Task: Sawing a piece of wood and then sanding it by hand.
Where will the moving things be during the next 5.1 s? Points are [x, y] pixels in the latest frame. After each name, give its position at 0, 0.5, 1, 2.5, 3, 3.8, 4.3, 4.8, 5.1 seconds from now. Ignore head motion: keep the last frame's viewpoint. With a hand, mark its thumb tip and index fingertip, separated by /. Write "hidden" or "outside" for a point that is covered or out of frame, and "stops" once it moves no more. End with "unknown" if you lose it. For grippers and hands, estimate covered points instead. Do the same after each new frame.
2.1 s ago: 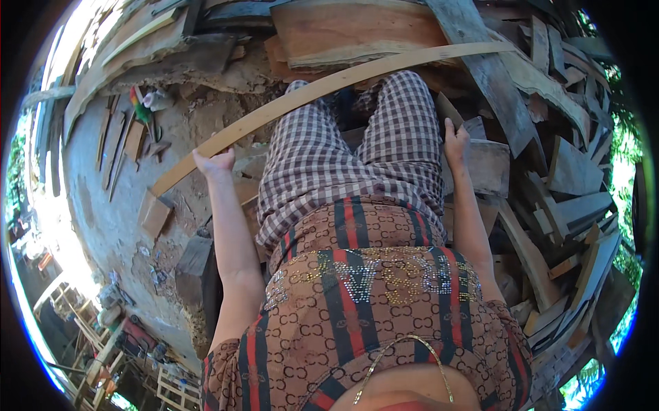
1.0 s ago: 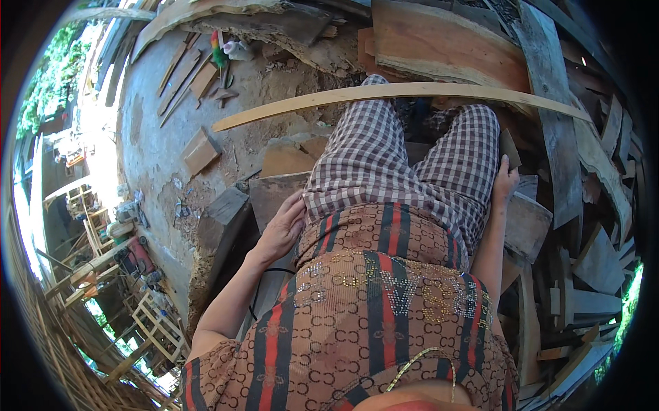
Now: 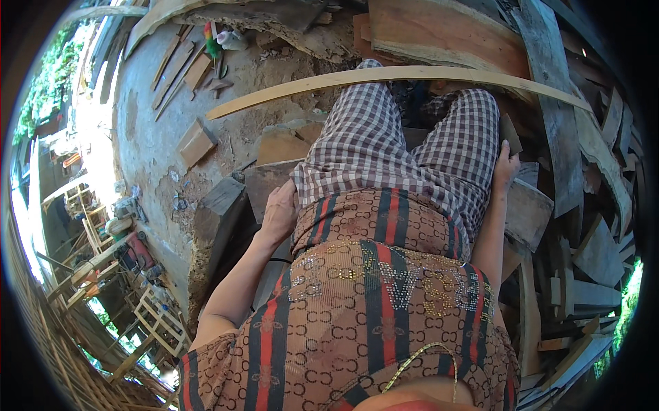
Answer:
long thin wooden strip: [399, 73] [399, 73] [399, 73] [396, 60] [417, 85] [425, 77] [425, 61] [357, 75] [349, 72]
blue sandpaper sheet: [510, 134] [510, 134] [520, 113] [327, 67] [361, 86] [512, 87] [378, 45] [411, 62] [543, 96]
left hand: [306, 199]/[304, 182] [299, 197]/[295, 179] [283, 189]/[278, 190] [274, 72]/[295, 58] [307, 99]/[321, 97] [280, 91]/[304, 82] [176, 114]/[206, 85] [168, 111]/[180, 106] [177, 120]/[184, 98]
right hand: [506, 142]/[505, 142] [506, 141]/[506, 140] [518, 117]/[516, 118] [362, 82]/[343, 66] [372, 101]/[366, 93] [504, 88]/[507, 94] [399, 64]/[392, 51] [436, 91]/[428, 73] [539, 99]/[540, 101]

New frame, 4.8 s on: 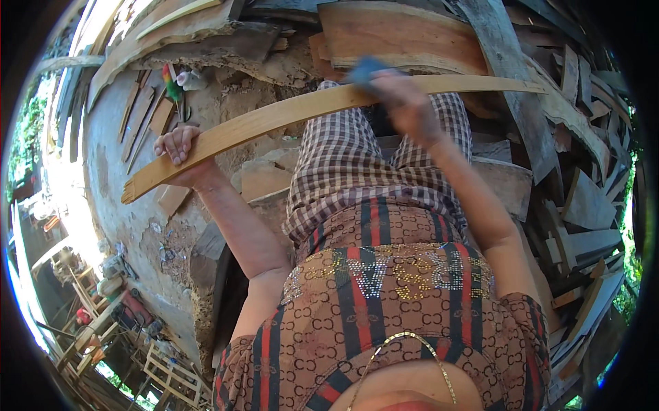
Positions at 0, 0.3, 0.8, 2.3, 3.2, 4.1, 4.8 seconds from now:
long thin wooden strip: [327, 100] [320, 95] [337, 73] [331, 99] [380, 101] [365, 73] [354, 79]
blue sandpaper sheet: [371, 76] [498, 78] [364, 59] [480, 80] [469, 104] [502, 87] [415, 67]
left hand: [146, 162]/[158, 157] [153, 171]/[157, 148] [188, 131]/[201, 99] [97, 198]/[104, 188] [229, 111]/[260, 95] [131, 115]/[161, 94] [205, 90]/[220, 82]
right hand: [399, 98]/[389, 83] [495, 81]/[495, 83] [375, 78]/[363, 62] [466, 93]/[469, 81] [462, 111]/[465, 106] [491, 104]/[492, 96] [422, 89]/[421, 77]

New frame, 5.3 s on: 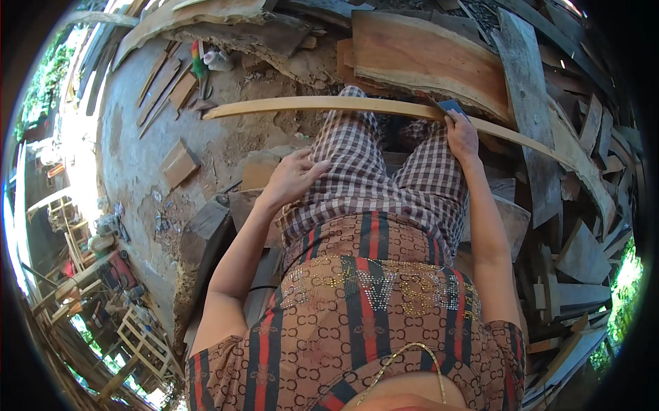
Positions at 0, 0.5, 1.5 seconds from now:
left hand: [320, 161]/[313, 162] [205, 375]/[316, 398] [265, 236]/[261, 231]

